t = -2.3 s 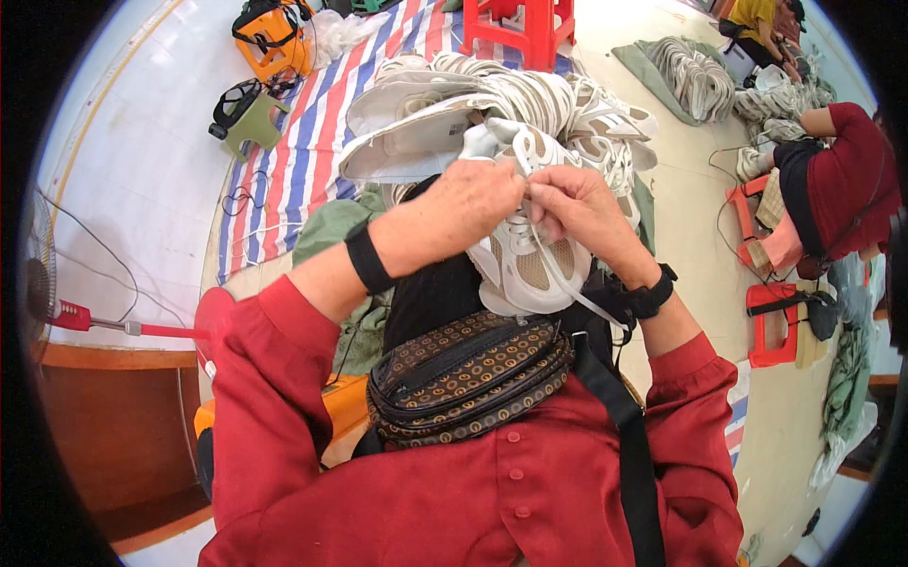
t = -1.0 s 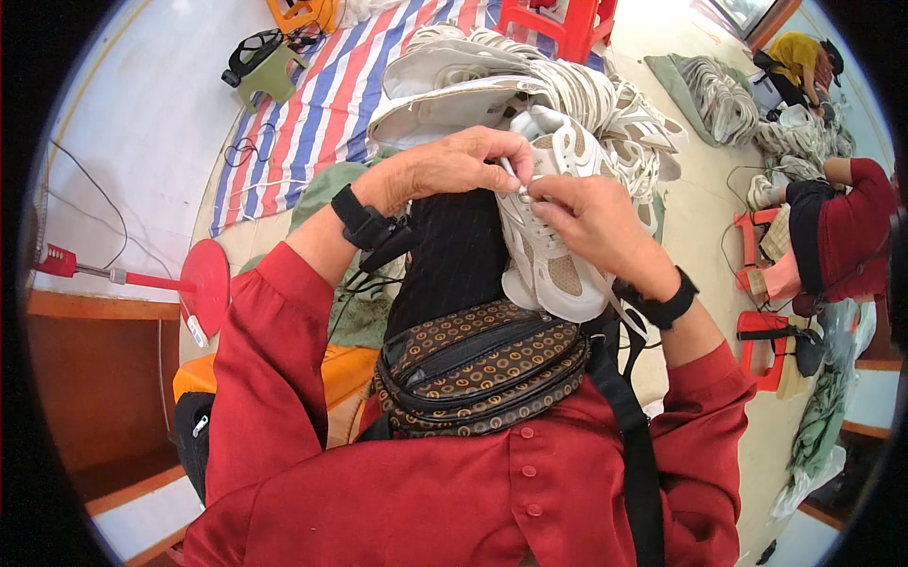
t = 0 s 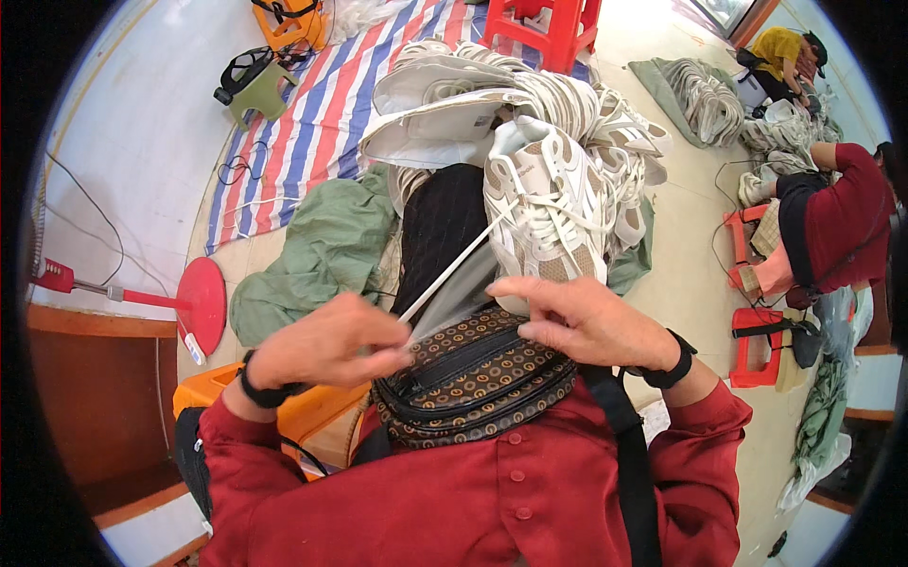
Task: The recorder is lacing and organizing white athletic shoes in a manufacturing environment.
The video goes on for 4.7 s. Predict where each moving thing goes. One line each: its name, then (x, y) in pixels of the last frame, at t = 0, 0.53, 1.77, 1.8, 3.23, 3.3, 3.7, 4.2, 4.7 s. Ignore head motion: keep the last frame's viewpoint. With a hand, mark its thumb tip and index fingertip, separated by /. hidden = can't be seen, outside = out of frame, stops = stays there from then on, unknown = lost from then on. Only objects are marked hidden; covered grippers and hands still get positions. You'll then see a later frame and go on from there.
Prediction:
white flat shoelace: (497, 227) (510, 253) (537, 212) (538, 213) (558, 220) (558, 220) (567, 223) (602, 329) (560, 218)
left hand: (396, 360)/(376, 355) (418, 415)/(455, 401) (461, 219)/(478, 187) (486, 210)/(502, 178) (520, 186)/(507, 182) (522, 186)/(509, 183) (522, 186)/(510, 182) stops
right hand: (525, 333)/(501, 304) (557, 206)/(541, 188) (576, 199)/(568, 190) (575, 198)/(569, 190) (660, 252)/(659, 231) (633, 228)/(634, 207) (585, 217)/(599, 223) (719, 355)/(718, 363) (670, 212)/(660, 201)

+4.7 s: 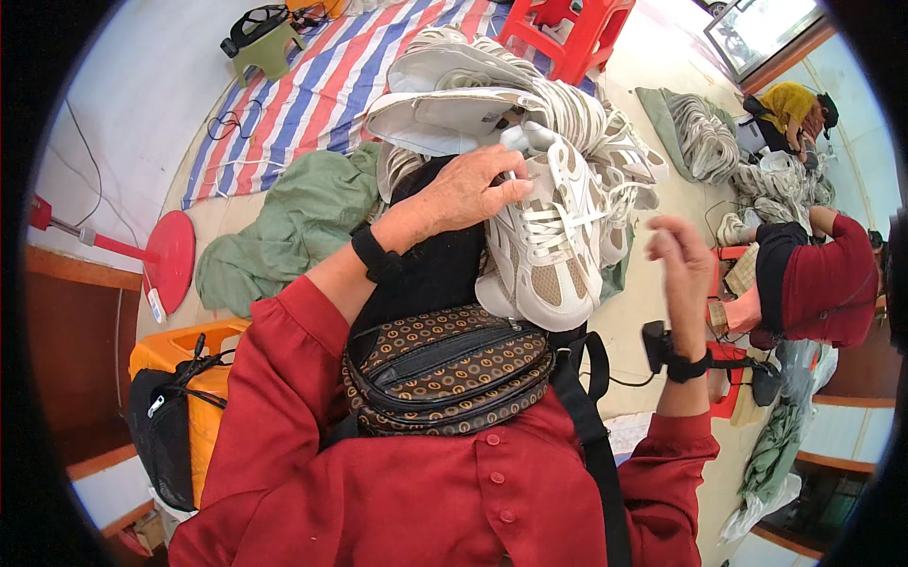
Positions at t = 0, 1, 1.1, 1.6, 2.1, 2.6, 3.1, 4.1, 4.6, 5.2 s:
white and beige sneaker upper: (548, 230) (538, 233) (536, 233) (533, 234) (531, 237) (539, 232) (544, 235) (540, 230) (546, 234) (542, 225)
white flat shoelace: (553, 227) (541, 233) (541, 233) (542, 228) (538, 236) (544, 234) (544, 238) (454, 257) (431, 250) (531, 220)
left hand: (525, 190)/(516, 181) (531, 194)/(522, 183) (529, 193)/(520, 182) (528, 200)/(522, 185) (534, 201)/(528, 184) (531, 200)/(524, 182) (513, 230)/(526, 215) (293, 317)/(290, 324) (164, 268)/(183, 295) (425, 269)/(451, 260)
right hand: (660, 239)/(652, 227) (540, 224)/(551, 227) (542, 221)/(552, 226) (547, 229)/(551, 224) (539, 245)/(540, 233) (542, 252)/(543, 245) (549, 332)/(524, 293) (549, 300)/(562, 299) (561, 260)/(556, 270) (584, 243)/(589, 231)

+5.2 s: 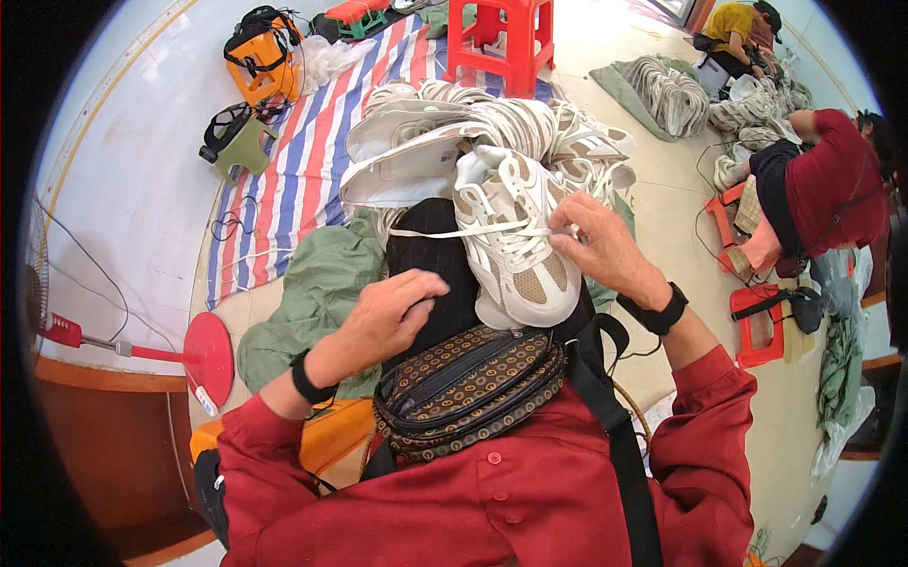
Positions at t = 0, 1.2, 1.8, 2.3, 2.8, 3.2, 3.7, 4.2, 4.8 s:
white flat shoelace: (508, 234) (521, 227) (515, 245) (515, 247) (589, 245) (565, 302) (518, 250) (481, 291) (430, 321)
left hand: (425, 305)/(443, 291) (499, 254)/(507, 243) (498, 254)/(496, 250) (504, 259)/(503, 241) (483, 258)/(478, 246) (492, 257)/(484, 247) (495, 271)/(486, 265) (411, 434)/(391, 426) (214, 491)/(213, 484)
right hand: (559, 239)/(560, 226) (551, 57)/(535, 49) (537, 232)/(524, 223) (538, 245)/(539, 232) (681, 264)/(696, 271) (748, 388)/(749, 398) (573, 236)/(566, 219) (519, 227)/(516, 223) (519, 226)/(516, 220)

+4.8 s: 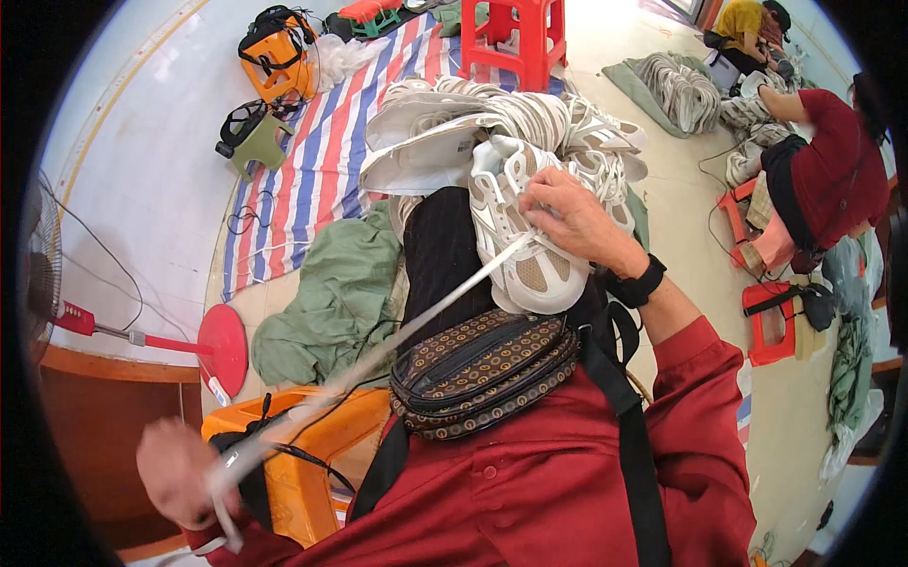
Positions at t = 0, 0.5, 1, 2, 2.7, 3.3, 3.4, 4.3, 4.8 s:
white flat shoelace: (447, 301) (506, 238) (515, 239) (625, 307) (628, 329) (630, 344) (632, 348) (565, 236) (568, 314)
left hand: (225, 465)/(225, 457) (379, 311)/(393, 286) (527, 305)/(555, 280) (531, 304)/(554, 279) (532, 303)/(553, 280) (532, 301)/(552, 278) (532, 302)/(552, 279) (531, 309)/(552, 279) (530, 309)/(553, 277)
right hand: (533, 214)/(530, 208) (556, 233)/(543, 222) (548, 251)/(555, 240) (757, 483)/(758, 478) (756, 523)/(749, 519) (753, 548)/(745, 540) (754, 553)/(743, 543) (566, 233)/(576, 231) (562, 485)/(565, 476)

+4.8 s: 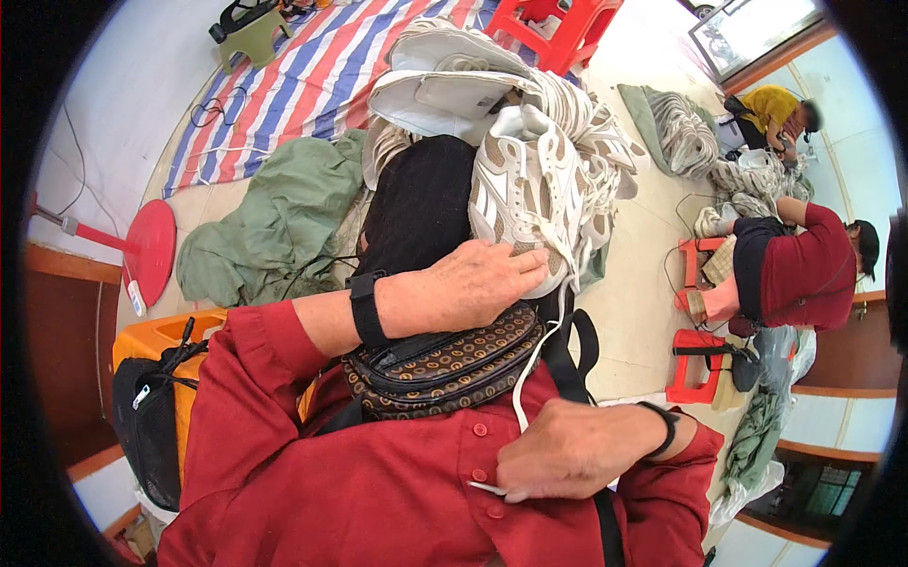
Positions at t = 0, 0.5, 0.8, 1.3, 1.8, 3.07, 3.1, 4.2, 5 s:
white and beige sneaker upper: (526, 198) (526, 199) (527, 200) (526, 201) (525, 200) (525, 200) (524, 201) (540, 207) (544, 213)
white flat shoelace: (556, 312) (547, 232) (534, 224) (554, 201) (553, 208) (539, 211) (539, 211) (610, 228) (817, 413)
left hand: (507, 292)/(540, 267) (504, 292)/(544, 268) (501, 293)/(539, 269) (503, 286)/(542, 266) (501, 284)/(542, 267) (493, 282)/(539, 267) (493, 282)/(539, 267) (506, 230)/(536, 209) (227, 514)/(246, 457)
right hand: (524, 488)/(527, 478) (635, 229)/(633, 215) (544, 233)/(552, 225) (605, 136)/(602, 141) (608, 168)/(604, 165) (578, 182)/(577, 165) (568, 207)/(568, 189) (686, 248)/(672, 238) (850, 339)/(855, 309)

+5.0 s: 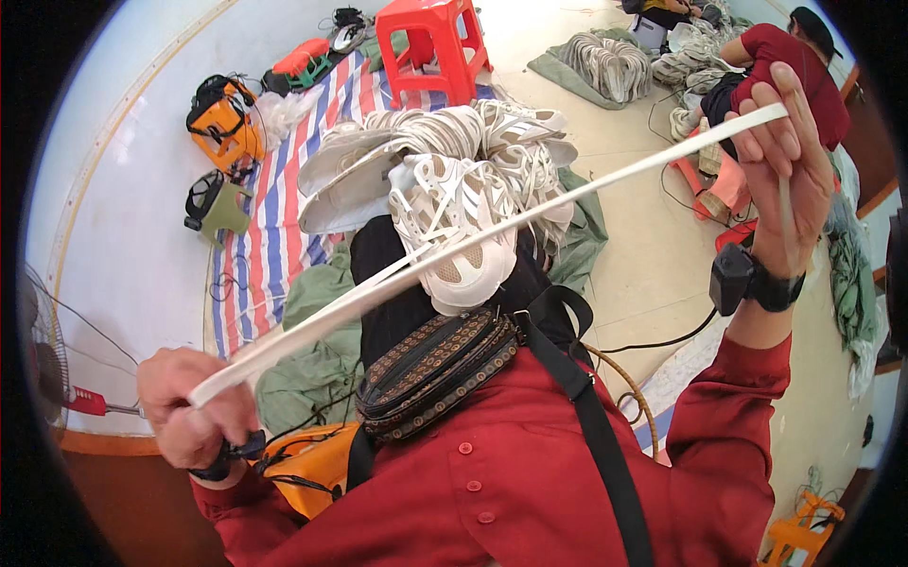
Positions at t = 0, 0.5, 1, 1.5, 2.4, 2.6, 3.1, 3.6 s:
white and beige sneaker upper: (454, 230) (454, 230) (439, 228) (448, 231) (430, 230) (430, 230) (437, 232) (448, 227)
white flat shoelace: (454, 252) (339, 265) (375, 288) (454, 256) (456, 257) (425, 261) (342, 359) (329, 338)
left hand: (196, 414)/(220, 417) (80, 369)/(81, 340) (288, 298)/(316, 302) (427, 259)/(428, 259) (450, 303)/(445, 301) (420, 331)/(429, 328) (176, 356)/(221, 372) (165, 329)/(219, 331)
right hand: (796, 100)/(766, 62) (498, 209)/(491, 208) (433, 240)/(443, 233) (495, 330)/(510, 320) (648, 294)/(646, 283) (575, 274)/(569, 261) (447, 246)/(454, 239) (536, 365)/(534, 361)

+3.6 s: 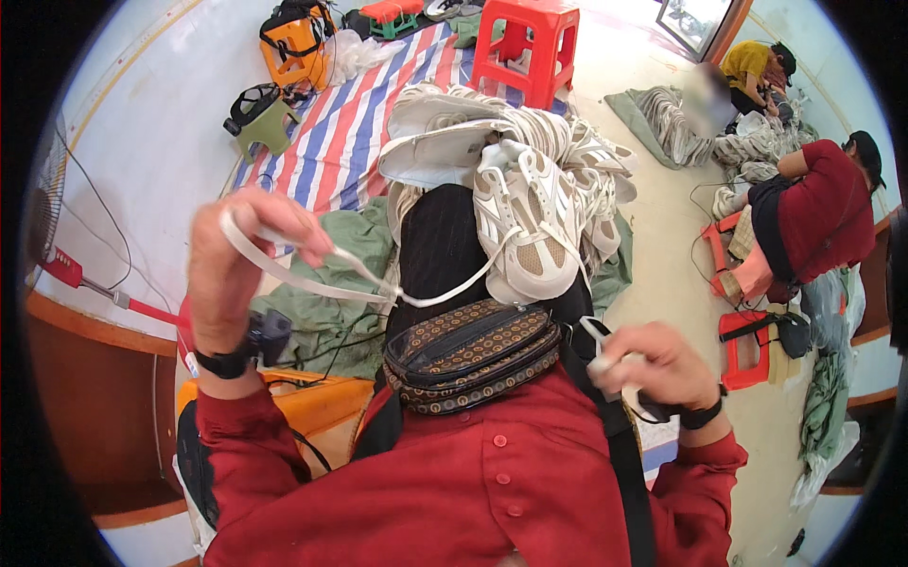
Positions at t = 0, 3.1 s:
white flat shoelace: (461, 288) (450, 244)
left hand: (235, 207)/(298, 235) (108, 121)/(105, 131)
right hand: (608, 370)/(603, 367) (834, 81)/(826, 82)

